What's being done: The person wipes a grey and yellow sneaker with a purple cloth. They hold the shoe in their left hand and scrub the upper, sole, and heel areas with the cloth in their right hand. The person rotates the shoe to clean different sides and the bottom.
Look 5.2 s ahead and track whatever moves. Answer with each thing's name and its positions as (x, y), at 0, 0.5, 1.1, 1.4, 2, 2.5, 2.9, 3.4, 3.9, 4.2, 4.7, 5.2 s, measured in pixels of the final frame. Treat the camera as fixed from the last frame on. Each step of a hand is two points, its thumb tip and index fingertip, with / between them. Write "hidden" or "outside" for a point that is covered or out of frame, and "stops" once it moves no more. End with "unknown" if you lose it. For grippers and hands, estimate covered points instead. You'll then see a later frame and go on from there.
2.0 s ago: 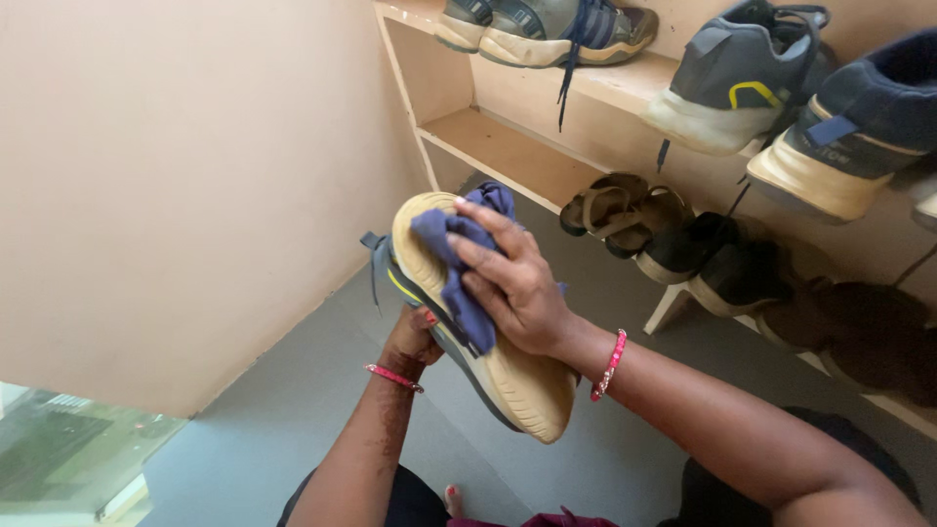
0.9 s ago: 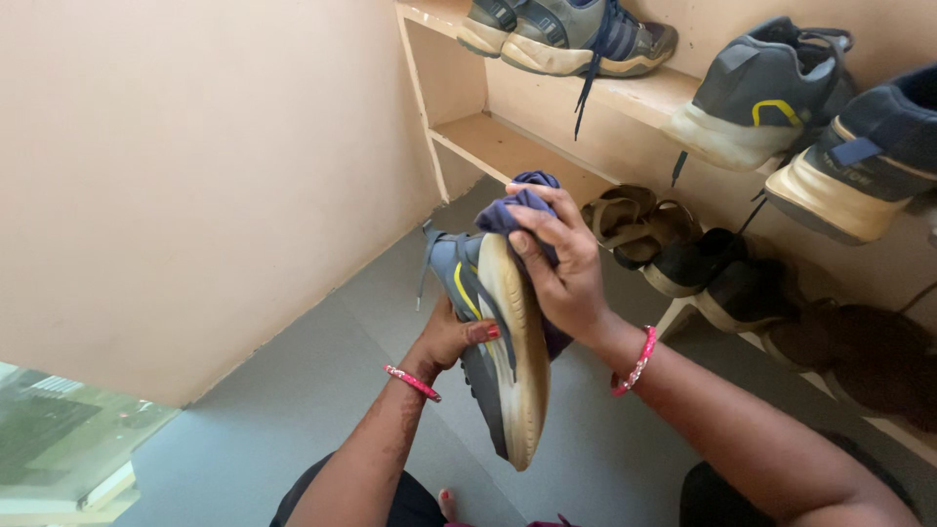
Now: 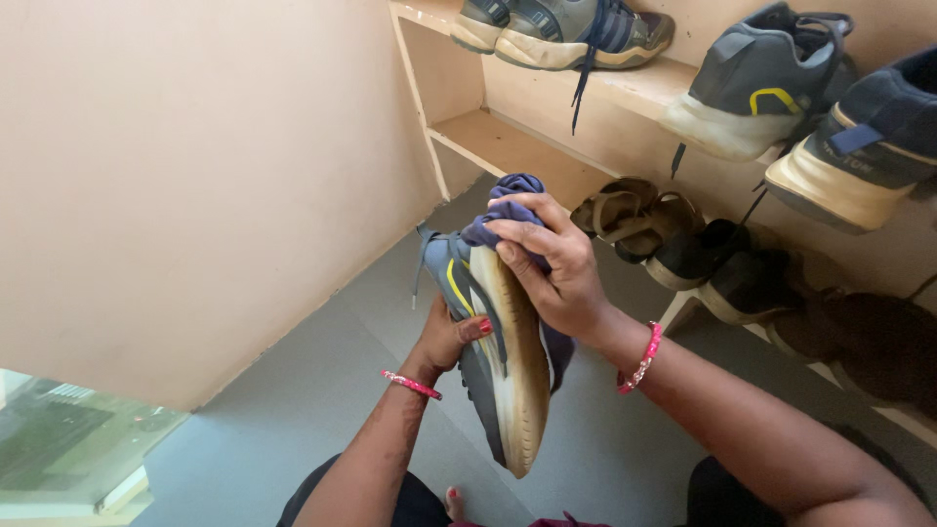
grey and yellow sneaker: (498, 344) (454, 301) (484, 333) (495, 336) (460, 312) (488, 339) (496, 341) (465, 313) (484, 325) (503, 347) (466, 311) (492, 333)
purple cloth: (512, 222) (468, 279) (491, 227) (514, 240) (470, 272) (490, 240) (507, 236) (474, 267) (483, 255) (519, 227) (475, 288) (499, 262)
left hand: (490, 322)/(488, 282) (426, 268)/(434, 253) (494, 304)/(473, 268) (505, 315)/(485, 276) (447, 272)/(450, 260) (492, 305)/(482, 275) (504, 314)/(490, 278) (451, 273)/(451, 260) (469, 286)/(460, 261) (513, 325)/(496, 288) (448, 271)/(447, 258) (488, 296)/(479, 274)
right hand: (501, 245)/(491, 229) (472, 327)/(447, 312) (477, 263)/(463, 254) (500, 227)/(499, 207) (479, 319)/(460, 310) (492, 259)/(483, 245) (497, 256)/(491, 230) (483, 313)/(464, 301) (482, 290)/(463, 272) (509, 231)/(497, 208) (491, 330)/(466, 314) (489, 299)/(473, 272)

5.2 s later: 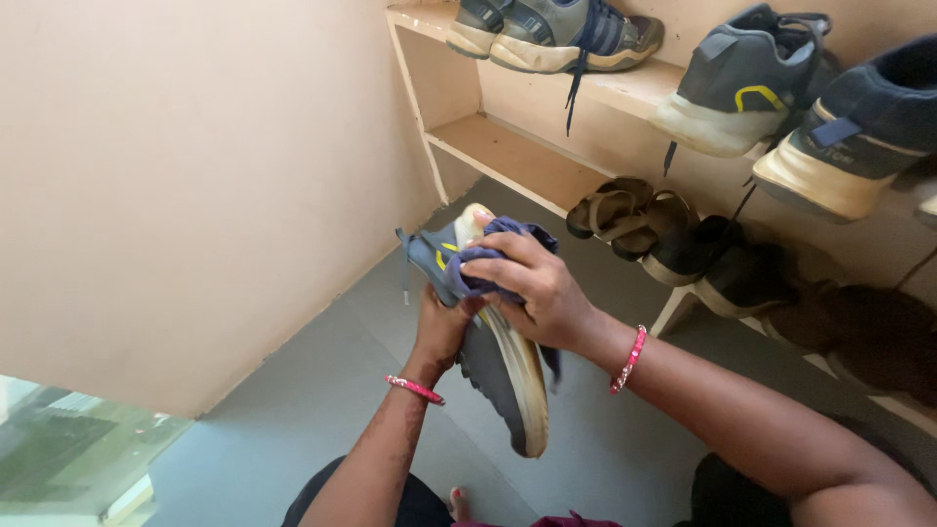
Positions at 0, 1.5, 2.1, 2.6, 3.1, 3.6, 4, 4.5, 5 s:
grey and yellow sneaker: (490, 331) (458, 318) (472, 332) (476, 337) (498, 361) (460, 321) (493, 358) (478, 343) (462, 329)
purple cloth: (495, 259) (508, 288) (525, 256) (472, 293) (513, 248) (475, 263) (501, 217) (492, 230) (493, 274)
left hand: (486, 294)/(476, 272) (426, 306)/(424, 260) (420, 286)/(465, 266) (420, 286)/(464, 272) (448, 294)/(502, 279) (402, 278)/(448, 250) (437, 303)/(488, 278) (423, 298)/(467, 268) (390, 281)/(447, 256)
right hand: (486, 297)/(469, 269) (502, 274)/(494, 252) (526, 234)/(519, 209) (473, 339)/(459, 300) (502, 267)/(501, 218) (494, 302)/(479, 262) (502, 259)/(502, 213) (498, 279)/(494, 240) (500, 280)/(493, 247)

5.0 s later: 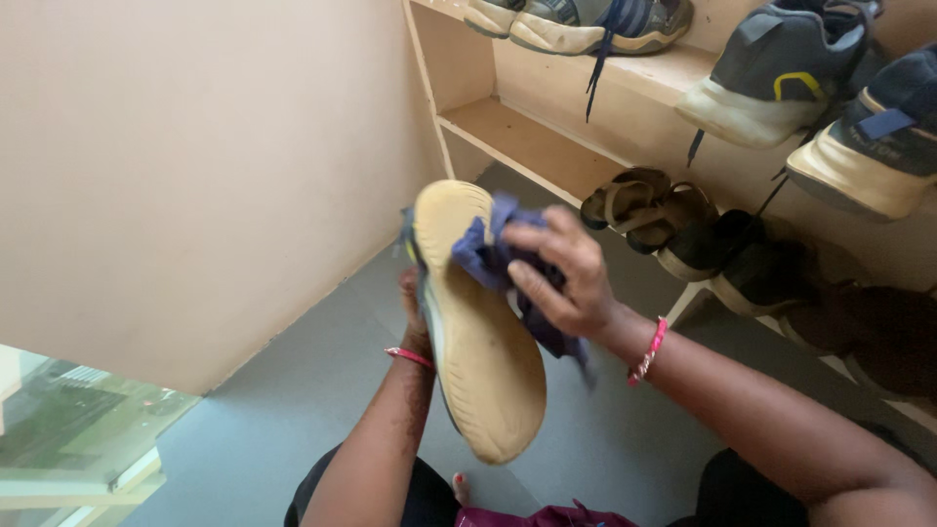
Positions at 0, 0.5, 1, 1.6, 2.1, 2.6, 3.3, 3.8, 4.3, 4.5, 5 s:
grey and yellow sneaker: (473, 319) (478, 323) (502, 347) (490, 328) (498, 318) (411, 240) (468, 182) (477, 200) (409, 194) (397, 197) (447, 204)
purple cloth: (509, 263) (490, 261) (517, 233) (482, 279) (470, 282) (498, 316) (517, 269) (486, 240) (478, 299) (543, 330) (547, 302)
left hand: (403, 268)/(460, 245) (415, 275)/(461, 246) (451, 284)/(514, 268) (430, 259)/(472, 243) (454, 251)/(488, 234) (358, 237)/(387, 208) (443, 218)/(472, 200) (445, 224)/(497, 210) (385, 208)/(412, 183) (368, 210)/(405, 180) (427, 218)/(464, 202)
right hand: (517, 270)/(511, 237) (495, 304)/(483, 272) (517, 260)/(517, 211) (498, 302)/(484, 277) (481, 318)/(471, 286) (455, 399)/(446, 365) (483, 314)/(473, 311) (474, 274)/(472, 227) (506, 329)/(481, 316) (499, 309)/(483, 265) (517, 244)/(569, 234)

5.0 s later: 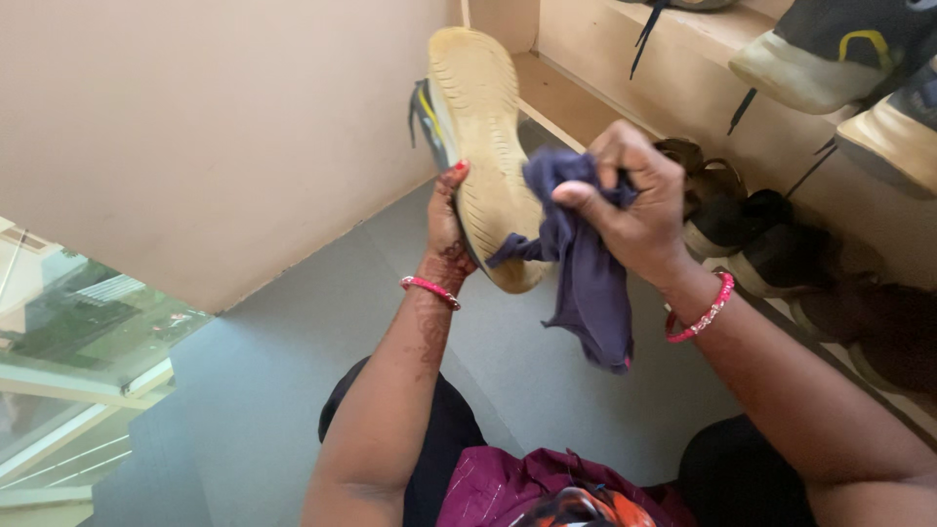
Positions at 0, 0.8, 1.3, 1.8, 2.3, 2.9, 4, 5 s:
grey and yellow sneaker: (480, 154) (498, 150) (419, 145) (470, 207) (556, 215) (582, 175) (515, 188) (542, 214)
purple cloth: (578, 256) (509, 236) (520, 278) (530, 250) (613, 207) (645, 189) (566, 213) (601, 186)
left hand: (460, 166)/(497, 155) (467, 169)/(507, 167) (383, 168)/(428, 139) (436, 227)/(490, 207) (522, 248)/(567, 247) (554, 214)/(597, 207) (495, 218)/(537, 211) (529, 268)/(560, 252)
right hand: (555, 193)/(610, 188) (497, 303)/(491, 232) (517, 286)/(513, 268) (506, 244)/(510, 178) (620, 116)/(651, 53) (616, 153)/(666, 76) (560, 184)/(570, 123) (604, 140)/(630, 84)

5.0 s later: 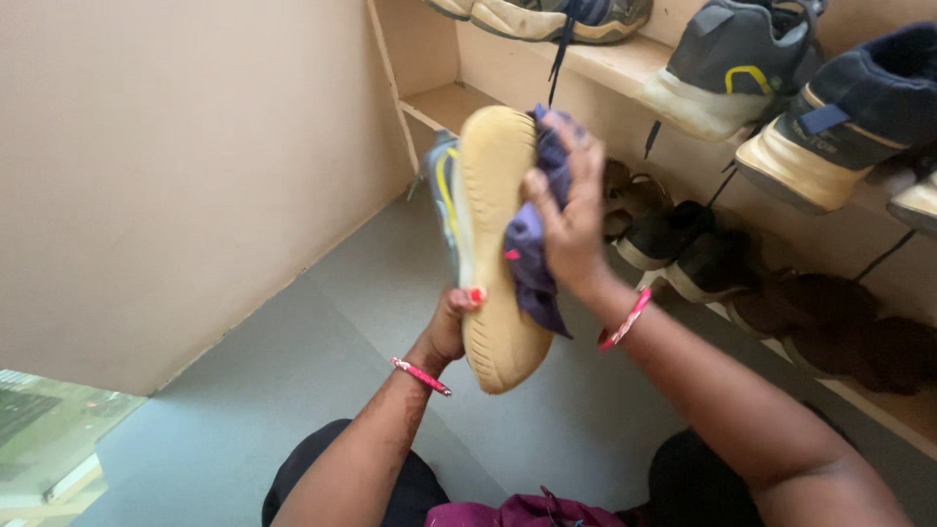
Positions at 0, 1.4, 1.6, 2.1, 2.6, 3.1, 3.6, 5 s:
grey and yellow sneaker: (489, 246) (496, 273) (492, 269) (481, 247) (470, 237) (475, 236) (464, 240) (459, 241)
purple cloth: (537, 222) (522, 173) (478, 233) (529, 210) (522, 183) (532, 199) (507, 232) (509, 209)
left hand: (482, 301)/(511, 280) (512, 293)/(488, 237) (483, 267)/(484, 231) (509, 266)/(466, 231) (495, 264)/(444, 220) (495, 274)/(438, 228) (490, 271)/(434, 227) (460, 240)/(425, 225)
right hand: (535, 179)/(551, 127) (508, 216)/(511, 200) (487, 276)/(471, 258) (534, 194)/(509, 171) (534, 192)/(510, 172) (545, 189)/(518, 166) (510, 230)/(492, 224) (521, 212)/(487, 204)

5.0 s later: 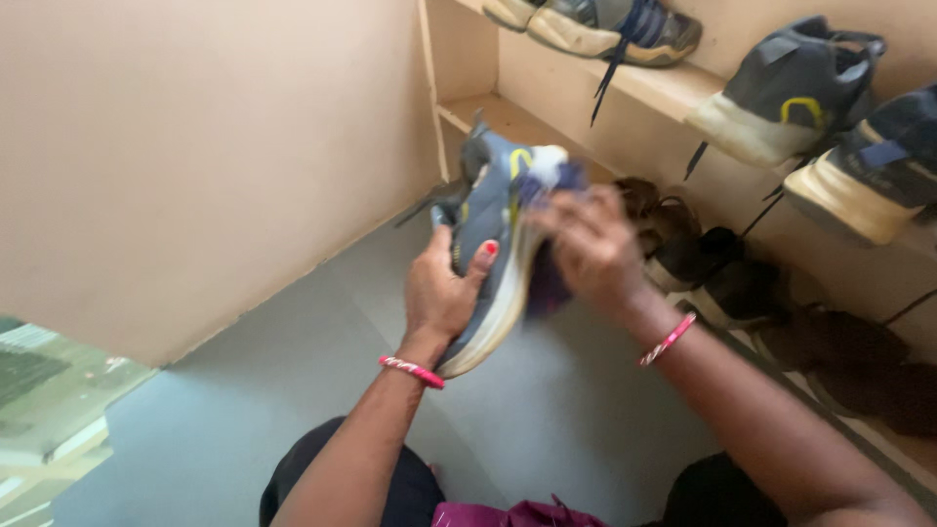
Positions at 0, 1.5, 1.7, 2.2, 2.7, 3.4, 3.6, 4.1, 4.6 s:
grey and yellow sneaker: (493, 246) (504, 225) (493, 219) (526, 246) (492, 223) (513, 265) (540, 274) (499, 255) (539, 279)
purple cloth: (550, 220) (544, 207) (519, 286) (585, 219) (524, 254) (570, 224) (604, 258) (551, 235) (603, 269)
left hand: (497, 245)/(460, 226) (493, 221)/(467, 216) (482, 218)/(458, 224) (524, 259)/(489, 263) (481, 226)/(449, 233) (515, 267)/(486, 271) (540, 294)/(505, 295) (496, 250)/(468, 262) (541, 292)/(503, 294)
right hand: (561, 224)/(530, 212) (522, 264)/(529, 205) (523, 310)/(508, 264) (582, 186)/(594, 142) (522, 281)/(518, 231) (567, 197)/(568, 167) (605, 166)/(598, 173) (510, 285)/(533, 222) (587, 175)/(591, 179)

